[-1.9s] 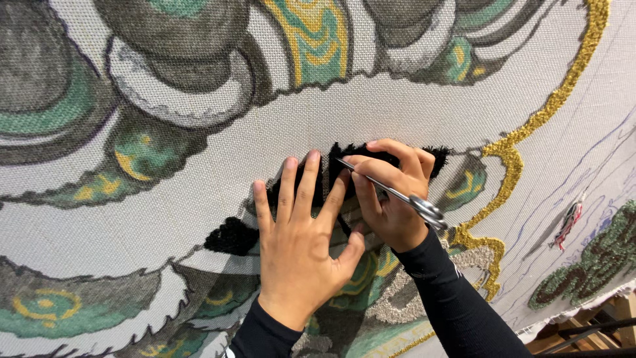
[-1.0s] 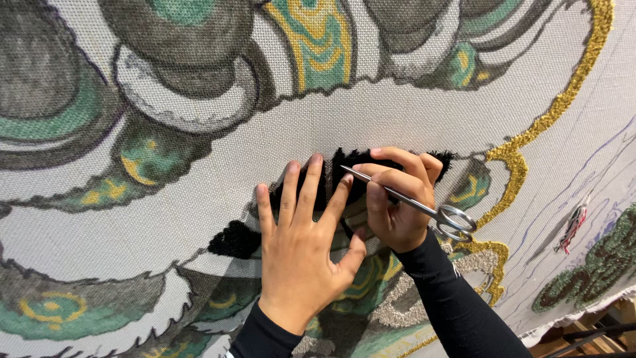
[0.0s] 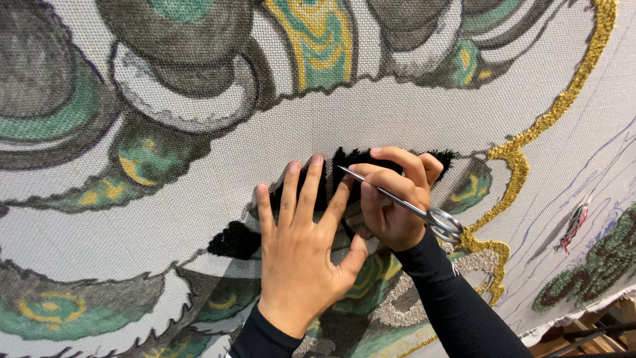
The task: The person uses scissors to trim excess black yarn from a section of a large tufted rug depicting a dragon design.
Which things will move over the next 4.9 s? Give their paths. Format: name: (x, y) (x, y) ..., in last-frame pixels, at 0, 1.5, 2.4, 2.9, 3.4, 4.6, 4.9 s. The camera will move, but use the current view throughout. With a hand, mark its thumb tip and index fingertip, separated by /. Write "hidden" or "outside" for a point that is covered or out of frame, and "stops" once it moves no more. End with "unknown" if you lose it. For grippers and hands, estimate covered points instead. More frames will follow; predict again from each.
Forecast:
silver metal scissors: (405, 204) (405, 205) (395, 203) (393, 204) (401, 213) (438, 203) (430, 204)
left hand: (360, 240)/(347, 181) (357, 241)/(346, 181) (356, 240)/(344, 181) (358, 241)/(344, 183) (357, 244)/(345, 184) (356, 223)/(347, 165) (357, 223)/(356, 170)
right hand: (365, 178)/(371, 174) (365, 175)/(371, 175) (356, 173)/(361, 173) (356, 171)/(360, 173) (364, 178)/(370, 179) (398, 179)/(405, 175) (390, 180)/(400, 177)

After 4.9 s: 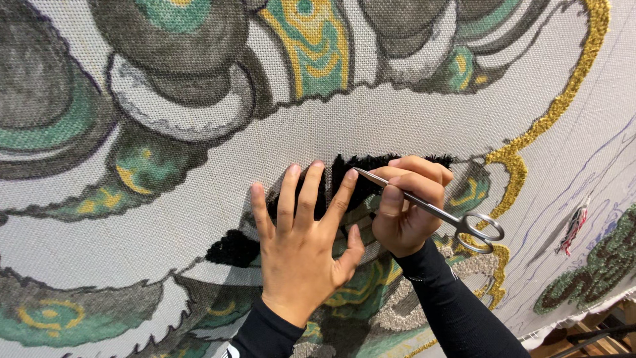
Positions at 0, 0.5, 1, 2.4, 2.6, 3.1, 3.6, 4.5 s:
silver metal scissors: (428, 207) (411, 196) (421, 212) (394, 207) (412, 219) (403, 209) (408, 209) (397, 208)
left hand: (356, 226)/(354, 174) (355, 232)/(351, 177) (354, 237)/(355, 184) (347, 240)/(346, 193) (347, 241)/(348, 191) (347, 242)/(348, 194) stops
right hand: (388, 183)/(398, 180) (372, 171)/(376, 171) (380, 186)/(388, 185) (356, 181)/(359, 180) (374, 193)/(385, 192) (366, 181)/(367, 182) (369, 186)/(375, 184) (362, 184)/(364, 183)

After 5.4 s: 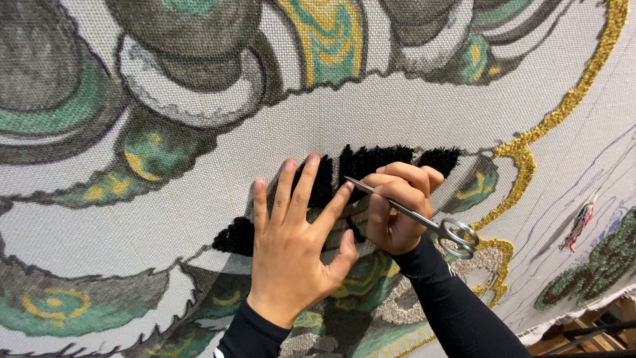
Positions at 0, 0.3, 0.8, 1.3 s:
silver metal scissors: (411, 214) (405, 208) (400, 207) (411, 213)
right hand: (376, 188)/(382, 187) (367, 181)/(372, 180) (362, 180)/(366, 182) (374, 186)/(378, 188)

